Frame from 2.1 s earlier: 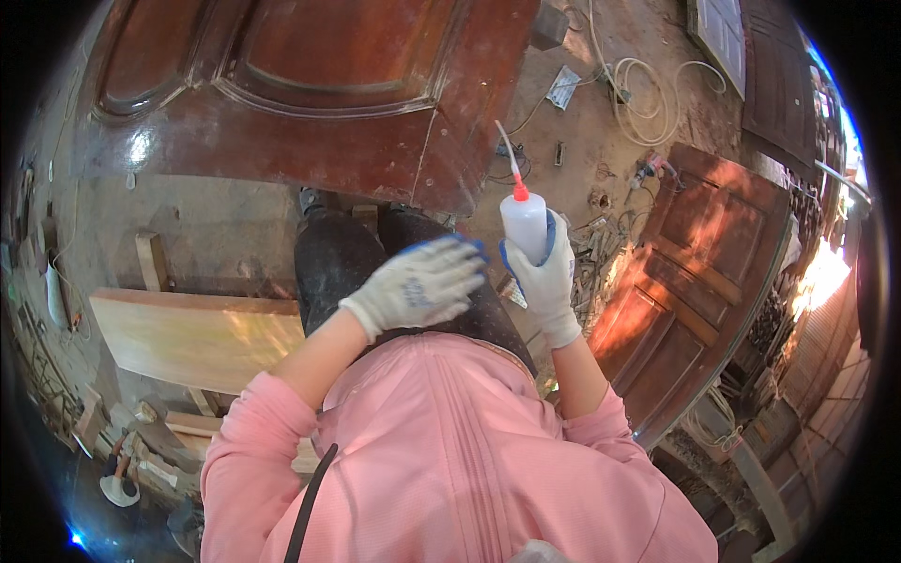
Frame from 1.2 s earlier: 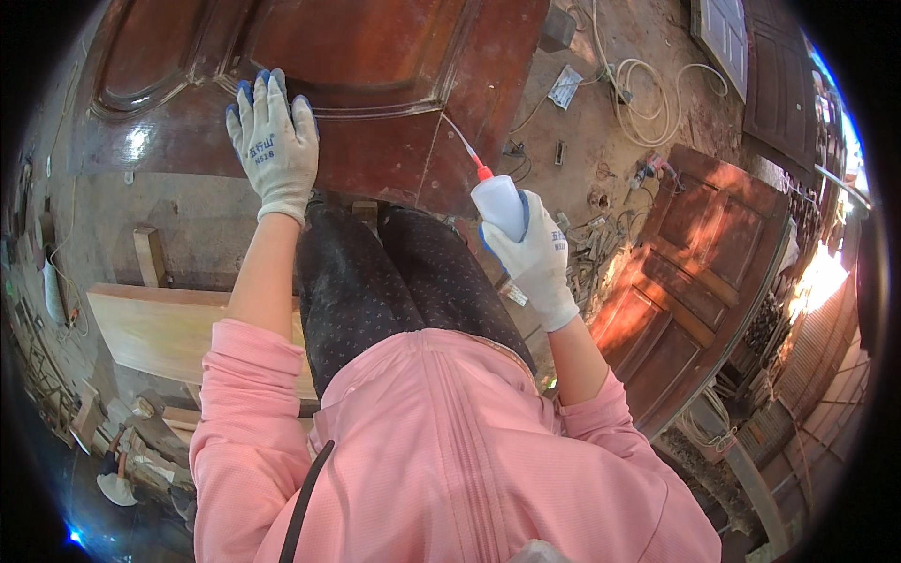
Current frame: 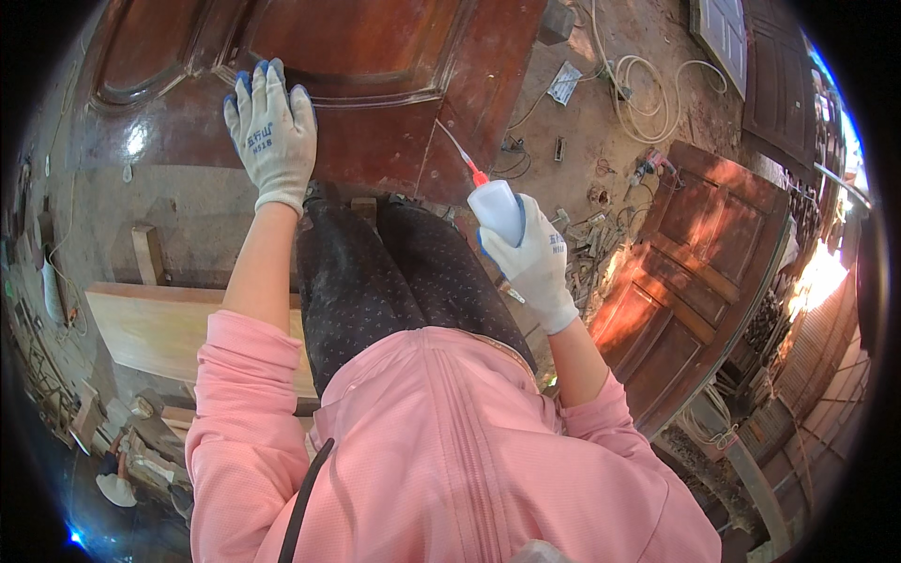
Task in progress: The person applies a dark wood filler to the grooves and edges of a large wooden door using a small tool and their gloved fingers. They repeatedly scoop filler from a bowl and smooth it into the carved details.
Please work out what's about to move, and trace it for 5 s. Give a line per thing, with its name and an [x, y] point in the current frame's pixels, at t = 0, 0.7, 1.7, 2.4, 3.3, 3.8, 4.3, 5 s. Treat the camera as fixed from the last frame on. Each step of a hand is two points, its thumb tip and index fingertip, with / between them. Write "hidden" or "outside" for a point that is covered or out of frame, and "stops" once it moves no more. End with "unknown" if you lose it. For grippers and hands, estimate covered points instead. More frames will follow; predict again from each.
white glue bottle with red nozzle: [496, 208] [488, 236] [481, 268] [484, 271] [317, 43] hidden hidden hidden
left hand: [299, 88]/[273, 61] [298, 90]/[274, 61] [299, 88]/[274, 59] [384, 284]/[412, 241] [228, 212]/[223, 214] [212, 181]/[213, 158] [281, 180]/[282, 110] [339, 11]/outside
right hand: [481, 233]/[513, 200] [476, 260]/[505, 227] [471, 293]/[494, 257] [459, 287]/[489, 258] [291, 61]/[330, 26] [192, 52]/outside [477, 337]/[478, 342] [527, 323]/[527, 322]

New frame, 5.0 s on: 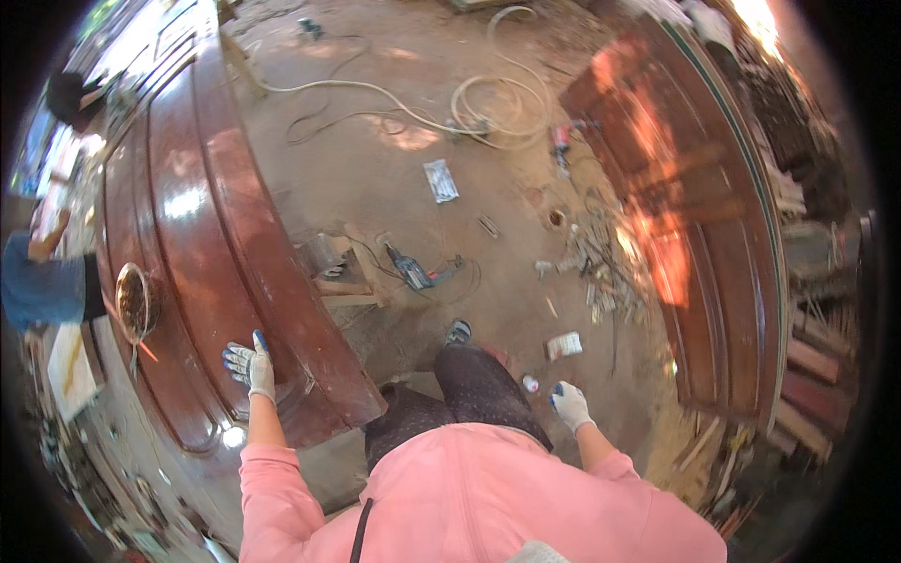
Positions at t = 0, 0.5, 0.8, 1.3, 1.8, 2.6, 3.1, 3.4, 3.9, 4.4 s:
left hand: [258, 334]/[227, 345] [264, 325]/[239, 348] [247, 284]/[223, 314] [235, 262]/[223, 305] [259, 168]/[239, 200] [291, 212]/[266, 245] [244, 211]/[221, 232] [193, 114]/[187, 126] [176, 20]/[180, 29] [164, 22]/[165, 36]
right hand: [552, 393]/[555, 391] [585, 339]/[596, 347] [582, 253]/[582, 252] [445, 62]/[446, 63] [274, 71]/[284, 61] [247, 102]/[221, 119] [251, 50]/[251, 57] [262, 27]/[257, 35] [193, 9]/[189, 21] [185, 5]/[185, 13]

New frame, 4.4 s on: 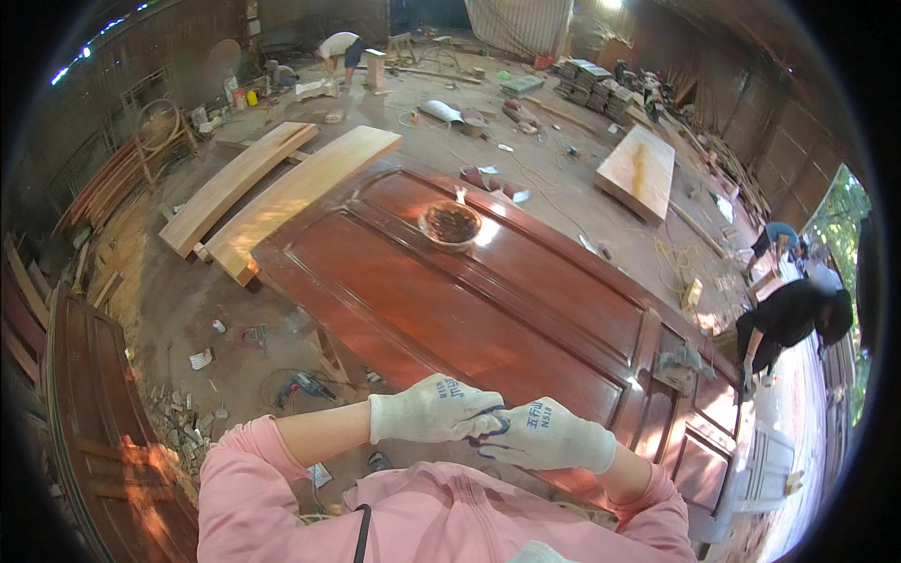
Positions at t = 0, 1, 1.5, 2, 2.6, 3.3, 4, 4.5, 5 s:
left hand: [495, 427]/[491, 416] [355, 409]/[352, 404] [305, 507]/[294, 506] [326, 531]/[333, 534] [376, 447]/[395, 449] [346, 521]/[349, 525] [231, 492]/[231, 490] [168, 412]/[172, 413] [144, 323]/[148, 325]
right hand: [489, 465]/[467, 450] [375, 420]/[354, 415] [346, 402]/[352, 394] [227, 369]/[243, 359] [186, 395]/[191, 385] [258, 379]/[260, 379] [292, 377]/[298, 378] [204, 351]/[205, 348] [144, 317]/[156, 310]

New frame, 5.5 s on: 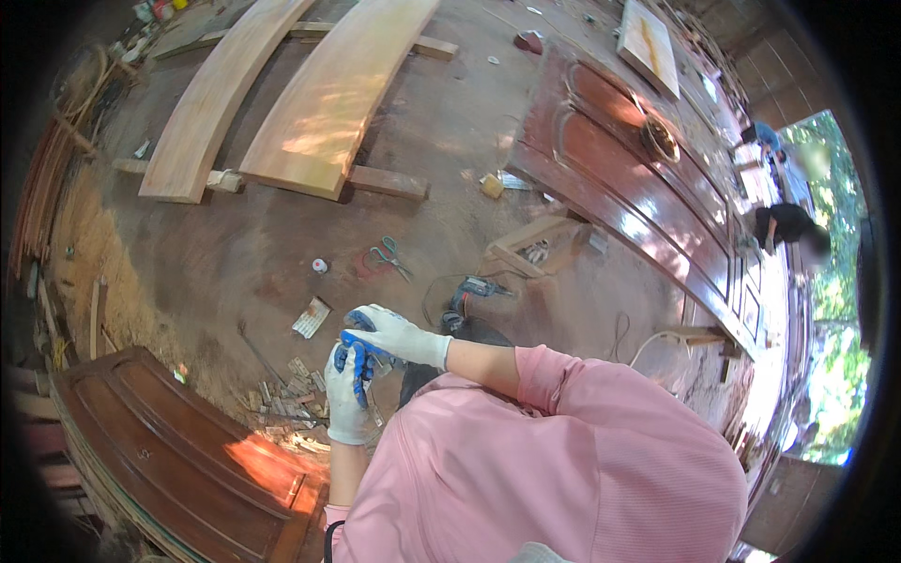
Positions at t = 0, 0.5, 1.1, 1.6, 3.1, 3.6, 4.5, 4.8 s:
left hand: [354, 346]/[363, 347] [381, 370]/[393, 355] [395, 331]/[399, 329] [385, 352]/[386, 339] [695, 274]/[688, 272] [650, 237]/[647, 238] [591, 164]/[576, 145] [590, 167]/[576, 146]
right hand: [347, 336]/[352, 322] [374, 368]/[340, 351] [362, 325]/[349, 275] [359, 339]/[336, 264] [686, 253]/[687, 233] [695, 240]/[696, 232] [648, 118]/[648, 117] [625, 112]/[627, 113]

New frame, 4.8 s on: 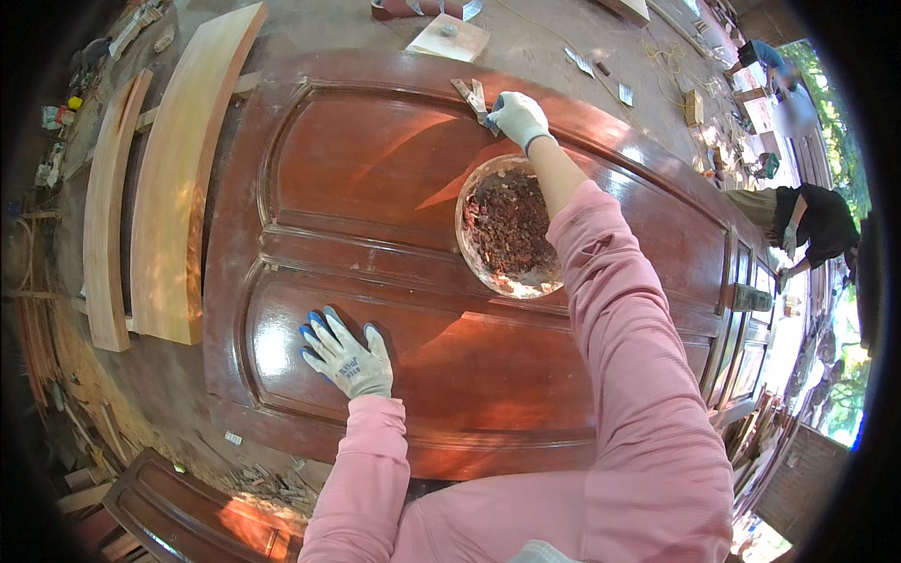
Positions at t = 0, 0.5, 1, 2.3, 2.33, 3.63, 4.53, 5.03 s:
small metal putty scraper: [486, 118] [511, 91] [566, 197] [521, 210] [521, 209] [478, 438] [400, 512] [349, 422]
left hand: [367, 327]/[323, 309] [360, 327]/[321, 308] [358, 323]/[320, 306] [359, 327]/[320, 309] [360, 326]/[320, 308] [381, 309]/[341, 288] [330, 496]/[333, 483] [206, 389]/[211, 377]
right hand: [487, 117]/[497, 113] [513, 98]/[508, 82] [561, 193]/[564, 180] [526, 210]/[529, 213] [527, 210]/[529, 212] [515, 423]/[500, 409] [420, 504]/[408, 491] [371, 425]/[366, 411]

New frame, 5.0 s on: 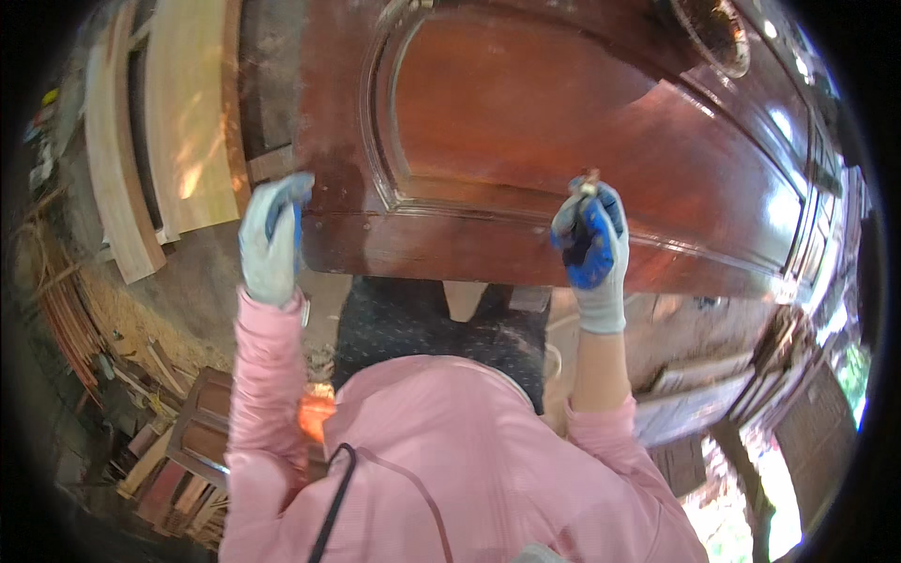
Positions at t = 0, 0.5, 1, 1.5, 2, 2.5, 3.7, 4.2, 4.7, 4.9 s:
small metal putty scraper: [588, 187] [606, 188] [606, 193] [603, 194] [503, 117] [456, 66] [422, 23] [421, 16] [420, 28] [417, 31]
left hand: [295, 206]/[304, 185] [368, 185]/[386, 183] [363, 96]/[388, 86] [374, 83]/[402, 52] outside [390, 32]/[439, 14] outside stops
right hand: [594, 203]/[579, 187] [606, 203]/[596, 187] [607, 207]/[599, 193] [602, 206]/[598, 194] [502, 129]/[503, 119] [443, 73]/[449, 70] [409, 36]/[428, 36] [403, 30]/[423, 26] [409, 38]/[420, 40] [404, 40]/[415, 44]

